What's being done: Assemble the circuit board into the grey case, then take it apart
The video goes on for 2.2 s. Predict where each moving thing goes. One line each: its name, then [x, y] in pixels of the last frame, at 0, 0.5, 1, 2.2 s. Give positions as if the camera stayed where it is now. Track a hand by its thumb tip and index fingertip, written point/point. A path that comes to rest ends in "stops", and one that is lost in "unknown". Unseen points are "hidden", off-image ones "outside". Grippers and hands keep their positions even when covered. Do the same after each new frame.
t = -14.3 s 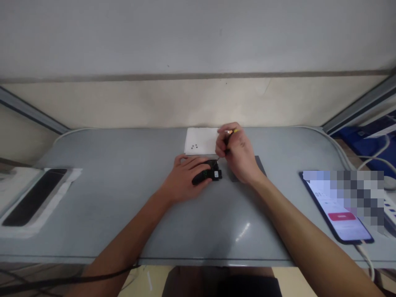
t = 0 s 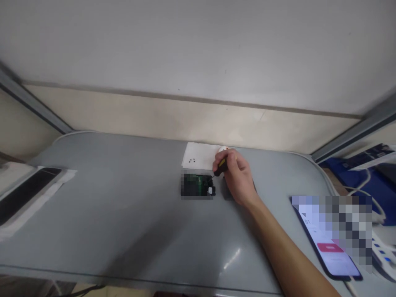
right hand: [230, 153]/[218, 163] [238, 146]/[218, 153] [235, 146]/[219, 148] [224, 154]/[225, 160]

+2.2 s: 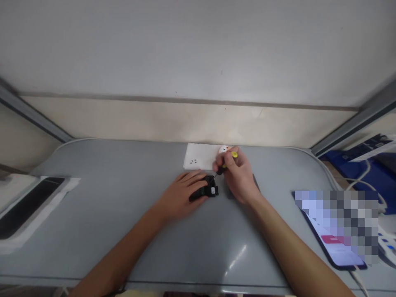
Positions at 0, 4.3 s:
black and yellow screwdriver: [224, 166] [303, 205]
right hand: [226, 154]/[227, 160] [288, 204]/[278, 184]

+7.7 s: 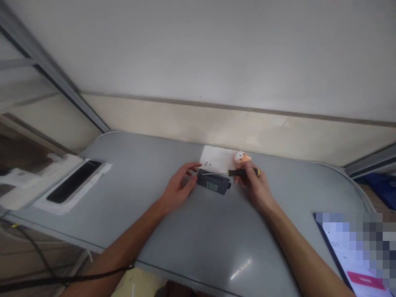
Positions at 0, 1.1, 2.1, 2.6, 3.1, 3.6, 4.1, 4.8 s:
black and yellow screwdriver: [233, 172] [231, 172] [235, 167] [248, 165] [250, 173] [251, 172] [251, 173] [230, 166]
left hand: [197, 175]/[201, 166] [200, 182]/[204, 169] [198, 179]/[201, 177] [198, 179]/[199, 176] [216, 183]/[221, 180] [218, 184]/[224, 181] [218, 186]/[226, 183] [193, 176]/[202, 170]
right hand: [246, 162]/[236, 170] [243, 163]/[233, 170] [241, 159]/[237, 167] [262, 154]/[255, 163] [263, 156]/[257, 168] [263, 156]/[257, 167] [261, 156]/[258, 168] [233, 165]/[230, 164]

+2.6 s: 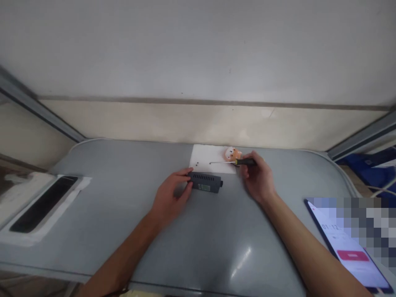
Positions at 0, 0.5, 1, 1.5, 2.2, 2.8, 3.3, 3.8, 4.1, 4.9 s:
black and yellow screwdriver: [239, 162] [242, 170] [243, 169] [243, 170] [221, 165] [229, 159] [232, 160] [232, 164] [234, 164] [238, 162]
case base with green circuit board: [205, 183] [209, 184] [210, 183] [212, 183] [206, 183] [215, 186] [216, 189] [218, 192] [216, 188] [209, 183]
grey vented case cover: [206, 179] [211, 181] [213, 180] [214, 180] [206, 177] [216, 177] [217, 188] [219, 194] [217, 194] [210, 183]
left hand: [190, 183]/[191, 180] [209, 185]/[213, 181] [211, 185]/[217, 182] [211, 188]/[219, 184] [183, 181]/[192, 173] [200, 184]/[202, 177] [209, 193]/[210, 173] [215, 205]/[212, 188] [201, 184]/[205, 186] [198, 184]/[201, 172]
right hand: [252, 150]/[246, 159] [253, 151]/[248, 164] [253, 151]/[249, 163] [251, 151]/[250, 164] [224, 164]/[222, 163] [236, 155]/[230, 158] [240, 153]/[234, 159] [238, 156]/[234, 164] [245, 153]/[236, 162] [248, 153]/[240, 161]

